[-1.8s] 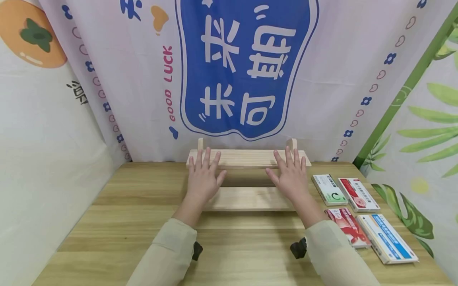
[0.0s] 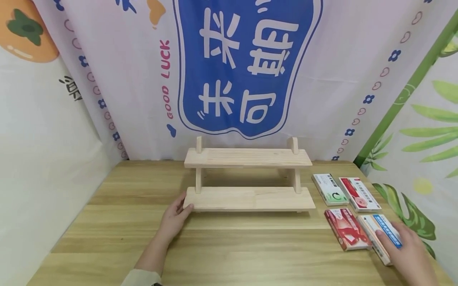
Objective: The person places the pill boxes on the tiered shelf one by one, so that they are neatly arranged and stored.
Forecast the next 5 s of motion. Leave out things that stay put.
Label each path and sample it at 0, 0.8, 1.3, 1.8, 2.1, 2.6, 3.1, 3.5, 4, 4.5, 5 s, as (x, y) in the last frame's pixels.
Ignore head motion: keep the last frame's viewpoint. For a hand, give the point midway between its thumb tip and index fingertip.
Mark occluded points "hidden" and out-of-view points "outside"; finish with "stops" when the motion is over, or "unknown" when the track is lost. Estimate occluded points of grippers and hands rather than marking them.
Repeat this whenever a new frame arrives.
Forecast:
blue and white pill box: (384, 237) (385, 238) (387, 230) (363, 198) (348, 184) (310, 162) (271, 156) (250, 156) (231, 157) (224, 158) (223, 157)
right hand: (380, 225) (385, 248) (388, 236) (365, 203) (347, 189) (309, 169) (273, 160) (250, 159) (233, 160) (224, 160) (229, 159)

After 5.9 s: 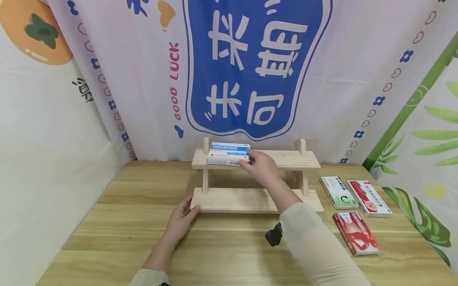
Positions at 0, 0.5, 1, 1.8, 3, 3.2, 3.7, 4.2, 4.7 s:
red pill box: (357, 233) (357, 233) (357, 233) (357, 233) (356, 232) (355, 232) (356, 232) (357, 231) (356, 218)
right hand: (236, 155) (241, 155) (259, 160) (301, 181) (344, 223) (348, 229) (350, 235) (352, 234) (352, 222)

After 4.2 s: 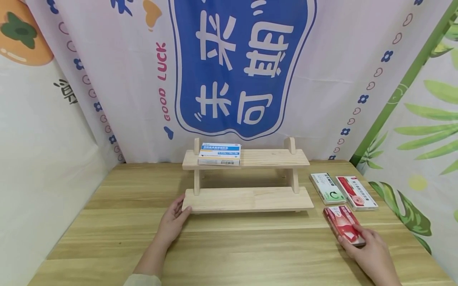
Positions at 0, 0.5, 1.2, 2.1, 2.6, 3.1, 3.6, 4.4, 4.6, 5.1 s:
red pill box: (345, 226) (344, 212) (337, 179) (297, 158) (274, 157) (269, 158) (269, 156) stops
right hand: (341, 229) (341, 217) (333, 187) (294, 162) (272, 162) (268, 163) (274, 159) (273, 156) (273, 156) (290, 157)

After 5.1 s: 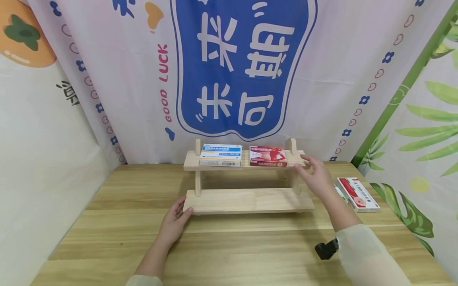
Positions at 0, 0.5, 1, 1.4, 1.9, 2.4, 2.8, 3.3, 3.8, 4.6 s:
green and white pill box: (339, 192) (339, 192) (339, 192) (330, 189) (329, 189) (329, 188) (330, 189) (334, 181) (335, 166) (307, 152)
right hand: (291, 158) (314, 169) (326, 182) (328, 191) (328, 195) (326, 197) (330, 196) (335, 190) (339, 175) (315, 161)

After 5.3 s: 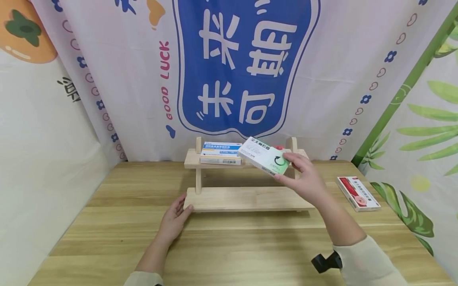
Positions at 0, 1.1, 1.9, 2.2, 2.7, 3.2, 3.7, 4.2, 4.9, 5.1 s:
green and white pill box: (264, 156) (231, 190) (226, 198) stops
right hand: (272, 165) (239, 194) (233, 202) (234, 202) (235, 199) (235, 197) (242, 194) (269, 190) (321, 187) (337, 188)

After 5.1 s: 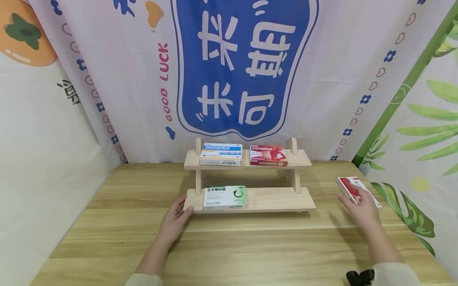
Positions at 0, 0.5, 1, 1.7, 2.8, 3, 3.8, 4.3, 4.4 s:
white pill box with red stripe: (357, 192) (357, 193) (357, 193) (358, 194) (347, 173) (340, 170) (304, 177) (286, 190) (284, 192)
right hand: (337, 188) (356, 195) (359, 199) (360, 201) (354, 185) (348, 182) (315, 188) (297, 199) (294, 201)

